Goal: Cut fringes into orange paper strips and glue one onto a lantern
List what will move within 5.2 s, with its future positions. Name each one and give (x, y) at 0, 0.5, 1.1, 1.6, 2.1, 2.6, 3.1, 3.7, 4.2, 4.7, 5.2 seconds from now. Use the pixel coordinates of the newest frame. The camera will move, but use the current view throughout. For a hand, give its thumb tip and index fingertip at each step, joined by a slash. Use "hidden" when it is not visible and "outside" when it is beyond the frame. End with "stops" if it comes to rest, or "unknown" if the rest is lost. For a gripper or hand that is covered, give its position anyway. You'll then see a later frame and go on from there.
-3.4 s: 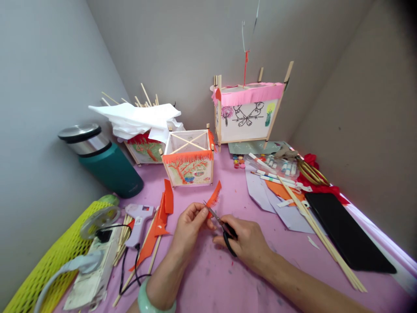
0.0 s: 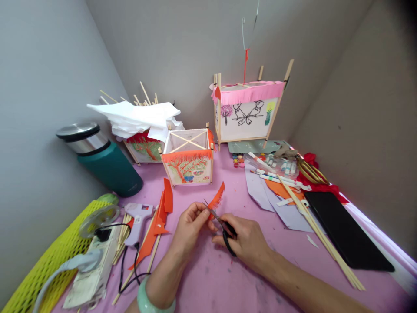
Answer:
fringed orange paper strip: (216, 198) (215, 199) (210, 194) (210, 195) (210, 196) (215, 199) (215, 198) (208, 194) (209, 195) stops

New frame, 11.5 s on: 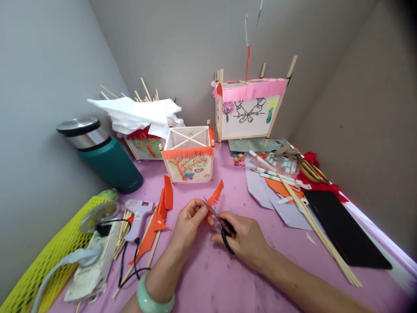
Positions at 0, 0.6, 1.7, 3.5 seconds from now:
fringed orange paper strip: (214, 196) (209, 195) (184, 231) (201, 272)
black-handled scissors: (220, 222) (219, 222) (236, 224) (247, 226)
left hand: (209, 206)/(208, 210) (206, 203)/(204, 206) (189, 232)/(183, 231) (195, 247)/(193, 242)
right hand: (213, 236)/(219, 226) (214, 235)/(218, 224) (225, 228)/(228, 215) (243, 224)/(245, 204)

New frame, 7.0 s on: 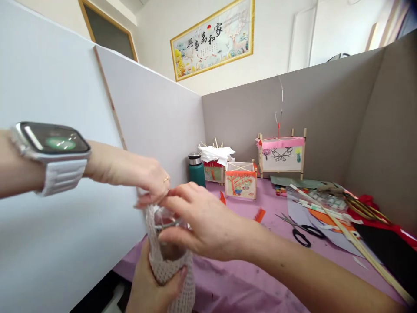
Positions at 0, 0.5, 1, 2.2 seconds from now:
glass jar in knitted sleeve: (171, 258) (168, 239) (165, 224) (175, 194)
silver jar lid: (169, 217) hidden hidden (216, 190)
right hand: (158, 242)/(164, 213) (166, 257)/(159, 243) (227, 236)/(225, 227) (179, 201)/(187, 190)

